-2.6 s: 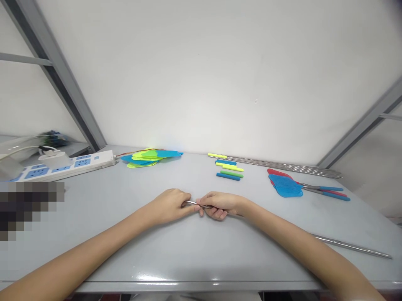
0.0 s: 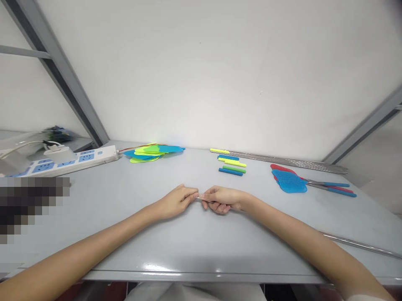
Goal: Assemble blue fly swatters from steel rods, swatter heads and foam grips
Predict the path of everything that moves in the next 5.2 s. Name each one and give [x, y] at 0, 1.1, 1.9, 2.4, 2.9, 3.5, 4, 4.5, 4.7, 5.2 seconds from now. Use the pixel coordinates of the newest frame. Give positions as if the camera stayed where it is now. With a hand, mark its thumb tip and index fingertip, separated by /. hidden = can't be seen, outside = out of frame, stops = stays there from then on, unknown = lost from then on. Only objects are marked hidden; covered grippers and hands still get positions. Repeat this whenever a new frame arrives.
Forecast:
long steel rod: [244, 212] [245, 212] [245, 212] [245, 211] [245, 211] [246, 209] [252, 195] [252, 202] stops
left hand: [198, 194]/[195, 206] [201, 200]/[201, 208] [200, 199]/[199, 204] [200, 199]/[201, 207] [201, 198]/[201, 207] [196, 191]/[191, 201] [170, 167]/[164, 175] [174, 175]/[167, 182] [177, 178]/[170, 185] [178, 181]/[171, 189]
right hand: [201, 196]/[207, 208] [201, 198]/[203, 209] [200, 195]/[203, 208] [200, 195]/[203, 208] [200, 196]/[202, 209] [202, 194]/[201, 205] [213, 183]/[214, 192] [213, 188]/[215, 200] stops

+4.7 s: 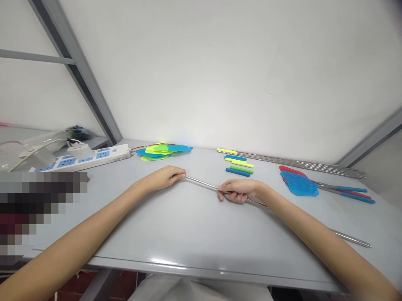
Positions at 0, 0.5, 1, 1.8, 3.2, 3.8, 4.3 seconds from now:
left hand: [185, 176]/[178, 182] [186, 179]/[179, 186] [187, 180]/[180, 186] [187, 182]/[181, 187] [186, 182]/[183, 187] [188, 186]/[184, 190] [189, 187]/[185, 191]

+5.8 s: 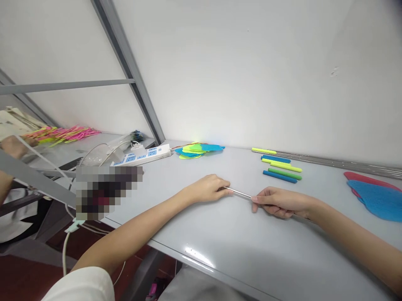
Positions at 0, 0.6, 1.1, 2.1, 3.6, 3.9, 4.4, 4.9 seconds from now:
long steel rod: [303, 217] [302, 224] [304, 220] [308, 236] [309, 239] [308, 238] [307, 237] [308, 234]
left hand: [233, 192]/[223, 195] [241, 199]/[230, 203] [237, 195]/[227, 201] [238, 207]/[228, 209] [235, 213]/[234, 217] [245, 215]/[235, 217] [249, 212]/[238, 218] [247, 210]/[237, 216]
right hand: [255, 198]/[256, 212] [248, 201]/[245, 212] [250, 202]/[248, 212] [245, 207]/[255, 218] [246, 213]/[253, 225] [248, 213]/[251, 226] [245, 208]/[242, 224] [247, 205]/[242, 221]

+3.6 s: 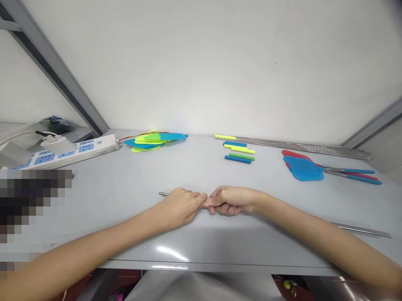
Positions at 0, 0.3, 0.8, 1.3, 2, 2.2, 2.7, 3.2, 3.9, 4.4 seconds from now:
long steel rod: [259, 212] [257, 212] [257, 212] [258, 209] [243, 193] [243, 192] [246, 193] stops
left hand: [199, 205]/[198, 208] [207, 205]/[198, 209] [210, 201]/[201, 209] [209, 199]/[200, 207] [202, 185]/[189, 191] [202, 183]/[187, 188] [199, 186]/[182, 188] [201, 184]/[183, 193] [203, 185]/[187, 195] [204, 186]/[189, 196]
right hand: [208, 203]/[214, 212] [210, 203]/[213, 214] [206, 198]/[204, 214] [208, 195]/[205, 211] [216, 184]/[215, 197] [214, 184]/[214, 196] [214, 185]/[215, 196] stops

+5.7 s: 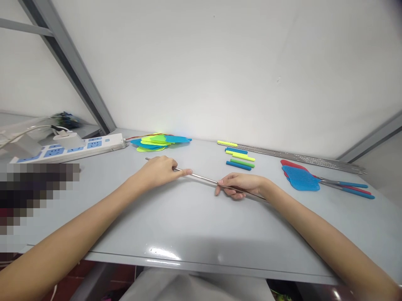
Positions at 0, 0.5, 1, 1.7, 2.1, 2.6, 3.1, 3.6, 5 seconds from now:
left hand: [188, 174]/[171, 178] [190, 174]/[172, 180] [192, 175]/[175, 182] [191, 176]/[181, 184] [192, 176]/[181, 184] [192, 172]/[180, 175] [188, 169]/[174, 171] [186, 169]/[168, 172] [187, 169]/[171, 175]

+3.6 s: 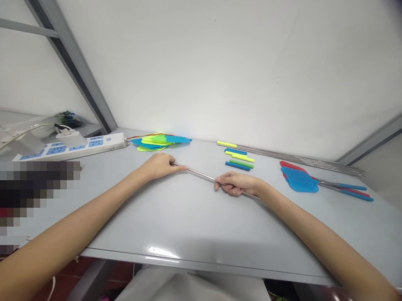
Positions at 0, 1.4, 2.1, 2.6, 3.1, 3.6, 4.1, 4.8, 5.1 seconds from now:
left hand: [186, 168]/[168, 172] [186, 169]/[170, 175] [190, 172]/[171, 176] [190, 171]/[172, 176] [191, 171]/[174, 178] [190, 171]/[177, 179] [192, 171]/[176, 177] stops

